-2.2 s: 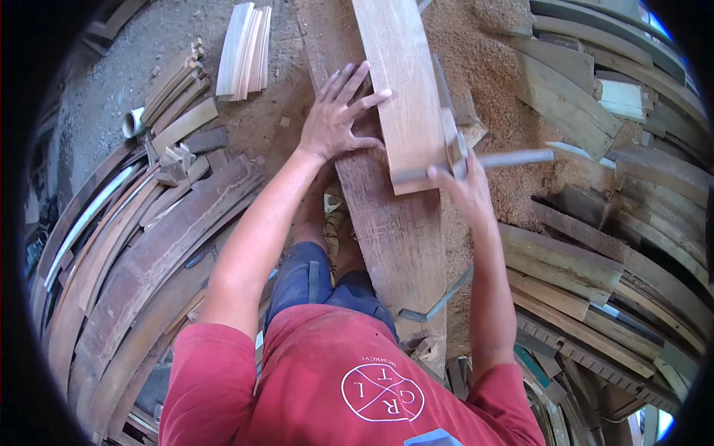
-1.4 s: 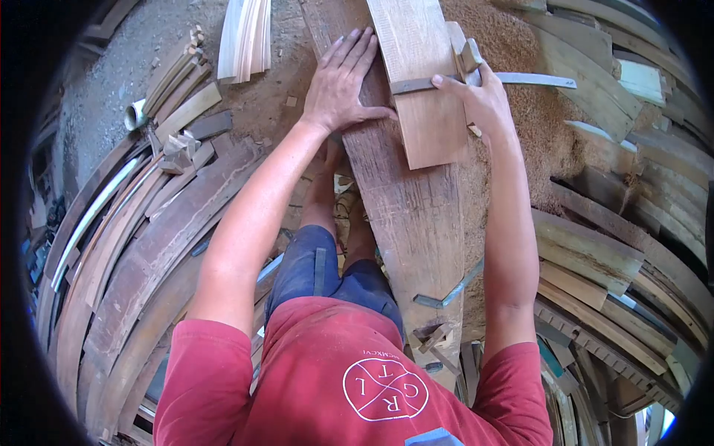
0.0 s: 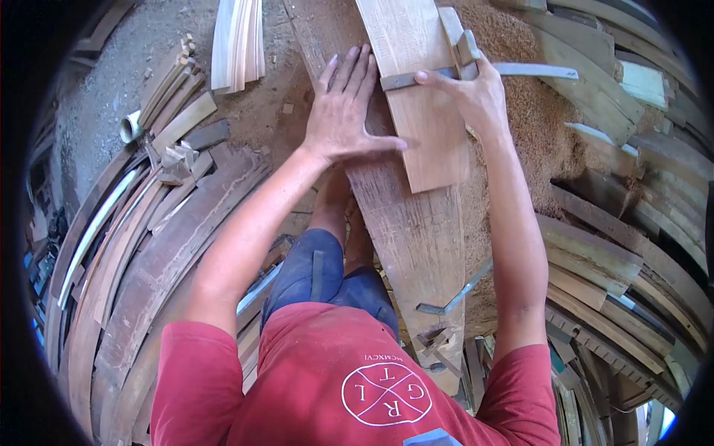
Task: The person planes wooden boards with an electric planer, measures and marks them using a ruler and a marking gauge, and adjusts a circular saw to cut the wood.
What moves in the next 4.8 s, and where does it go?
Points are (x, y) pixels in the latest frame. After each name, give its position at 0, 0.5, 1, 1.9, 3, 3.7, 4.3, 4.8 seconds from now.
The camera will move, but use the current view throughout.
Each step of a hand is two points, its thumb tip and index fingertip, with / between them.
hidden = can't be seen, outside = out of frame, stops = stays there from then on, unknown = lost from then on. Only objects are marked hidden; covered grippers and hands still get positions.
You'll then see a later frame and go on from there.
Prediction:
light wooden board: (417, 76) (403, 36) (405, 35) (424, 80) (409, 39) (404, 32) (416, 51) (416, 84)
wooden marking gauge: (464, 61) outside outside (487, 165) (463, 26) outside (472, 297) (369, 353)
left hand: (405, 144)/(368, 58) (407, 142)/(366, 58) (410, 122)/(364, 51) (399, 133)/(398, 63) (401, 124)/(373, 47) (393, 112)/(404, 69) (434, 54)/(466, 13) (378, 97)/(449, 58)
right hand: (417, 81)/(457, 55) outside outside (447, 182)/(480, 146) (415, 41)/(450, 30) outside (463, 290)/(478, 282) (369, 352)/(374, 349)

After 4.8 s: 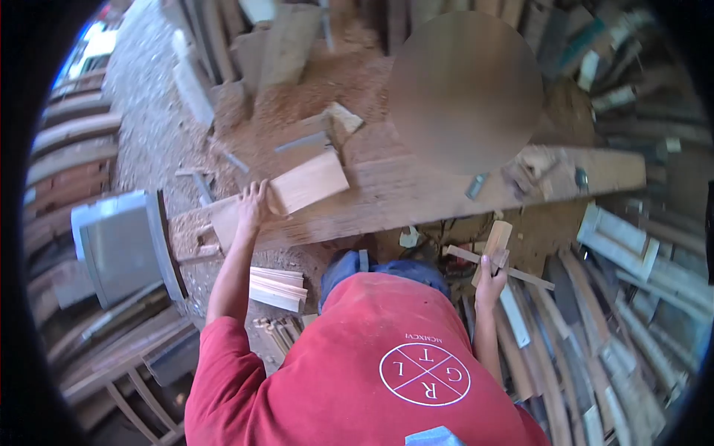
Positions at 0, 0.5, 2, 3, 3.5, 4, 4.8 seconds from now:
light wooden board: (281, 197) (293, 219) (326, 225) (281, 232) (278, 233) (258, 234) (260, 224)
wooden marking gauge: (494, 256) (506, 293) (457, 205) (350, 223) stops
left hand: (287, 218)/(266, 179) (291, 207)/(263, 219) (348, 242)/(344, 198) (293, 254)/(287, 208) (292, 255)/(288, 209) (277, 258)/(272, 206) (281, 253)/(279, 205)
right hand: (486, 257)/(497, 250) (505, 292)/(508, 288) (487, 219)/(491, 207) (359, 228)/(354, 216) (367, 232)/(365, 215) (453, 264)/(451, 263) (454, 282)/(457, 276)

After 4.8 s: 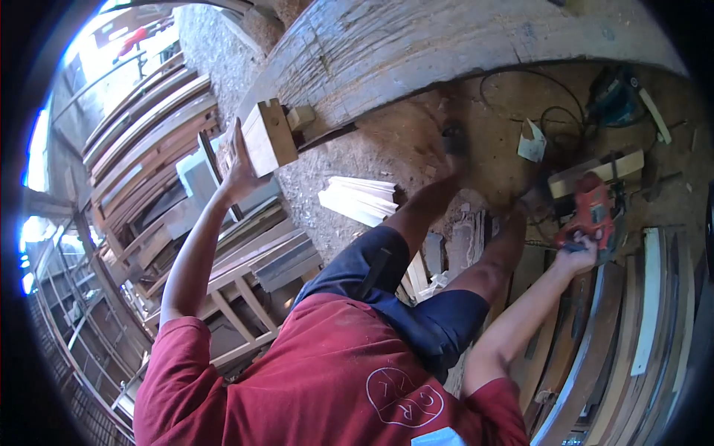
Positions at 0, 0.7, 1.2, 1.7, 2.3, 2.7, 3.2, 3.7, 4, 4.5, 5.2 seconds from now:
light wooden board: (259, 140) (316, 139) (320, 123) (304, 112) (303, 119) (300, 126) (299, 129) (296, 135) stops
red circular saw with wooden guide: (591, 206) (486, 308) (235, 329) (193, 227) (207, 212) (215, 204) (219, 201) (217, 207) (253, 182) (250, 182) (247, 183)
left hand: (271, 174)/(235, 120) (278, 171)/(246, 118) (270, 165)/(240, 120) (273, 187)/(247, 159) (301, 188)/(254, 161) (273, 189)/(250, 164) (276, 190)/(253, 163) (295, 205)/(303, 204) (295, 202)/(305, 199) (291, 203)/(303, 200) (287, 204)/(297, 201)
right hand: (586, 239)/(594, 229) (446, 372)/(488, 352) (261, 421)/(258, 410) (162, 265)/(158, 235) (180, 226)/(184, 198) (204, 230)/(201, 197) (213, 221)/(207, 200) (208, 223)/(204, 203) (206, 225)/(202, 205) (202, 222)/(204, 205) (206, 219)/(204, 203)

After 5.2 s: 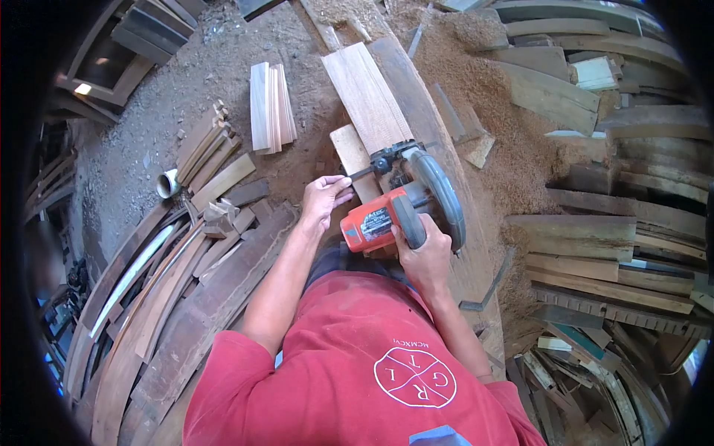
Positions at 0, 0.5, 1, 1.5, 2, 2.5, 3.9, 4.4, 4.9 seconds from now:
red circular saw with wooden guide: (396, 207) (393, 199) (390, 189) (387, 182) (384, 175) (381, 167) (372, 149) (372, 141) (366, 132)
left hand: (346, 180)/(343, 178) (344, 172)/(340, 171) (340, 164)/(336, 163) (337, 158)/(334, 157) (336, 151)/(332, 152) (333, 146)/(330, 147) (327, 134)/(324, 135) (322, 129)/(320, 129) (319, 121)/(317, 121)
right hand: (395, 227)/(407, 222) (392, 216)/(403, 210) (388, 205)/(400, 200) (384, 195)/(396, 191) (381, 187)/(393, 183) (377, 178)/(391, 173) (370, 160)/(383, 155) (364, 150)/(378, 146) (358, 137)/(372, 133)

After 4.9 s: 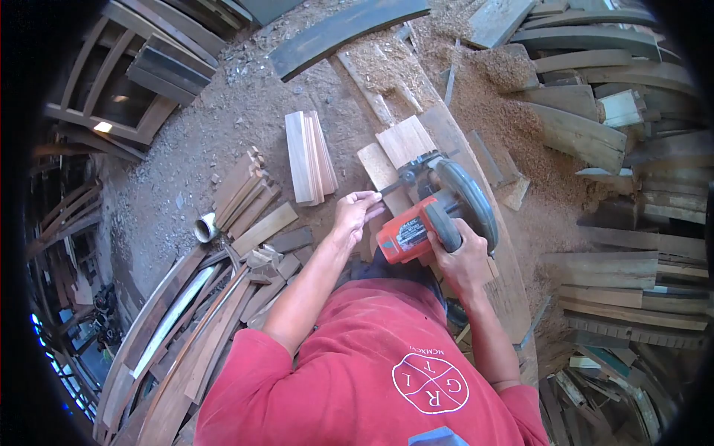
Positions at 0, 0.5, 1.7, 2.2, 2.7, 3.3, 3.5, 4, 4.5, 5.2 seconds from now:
red circular saw with wooden guide: (430, 214) (423, 203) (413, 182) (408, 174) (402, 165) (396, 155) (394, 152) (388, 144) (380, 132) (363, 112)
left hand: (378, 195)/(373, 193) (373, 187)/(369, 185) (362, 169)/(359, 169) (357, 162)/(355, 163) (353, 156)/(351, 156) (348, 149)/(346, 149) (345, 146)/(345, 147) (338, 138)/(337, 140) (331, 129)/(331, 132) (296, 105)/(304, 108)
right hand: (431, 233)/(442, 226) (427, 222)/(437, 214) (414, 195)/(423, 188) (407, 185)/(416, 177) (397, 176)/(413, 171) (390, 161)/(405, 157) (388, 156)/(402, 152) (378, 145)/(391, 138) (366, 130)/(381, 124) (350, 120)/(366, 111)

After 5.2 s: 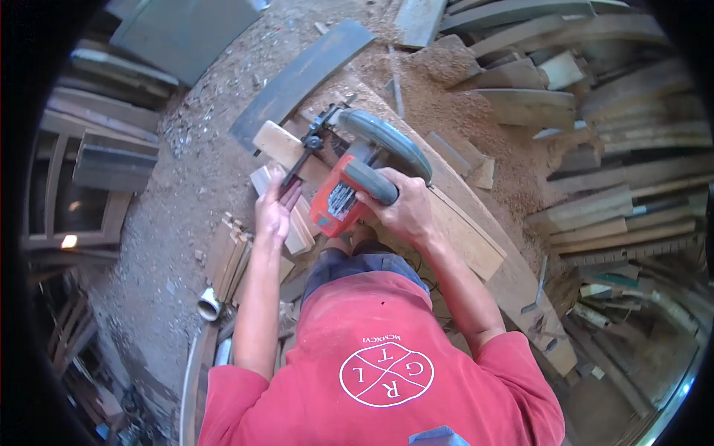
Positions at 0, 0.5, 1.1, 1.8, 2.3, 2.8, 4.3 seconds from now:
light wooden board: (452, 229) (433, 213) (438, 206) (413, 197) (395, 180) stops
red circular saw with wooden guide: (355, 173) (485, 329) (486, 377) (526, 339) (517, 316) (496, 291) (466, 263)
left hand: (278, 178)/(284, 177) (423, 218)/(430, 199) (430, 219)/(442, 197) (437, 247)/(470, 224) (436, 293)/(423, 270) (451, 286)/(428, 269) (417, 258)/(392, 244)
right hand: (360, 196)/(368, 180) (480, 357)/(494, 349) (482, 393)/(490, 390) (524, 356)/(530, 350) (518, 330)/(522, 317) (508, 314)/(511, 302) (479, 289)/(484, 280)

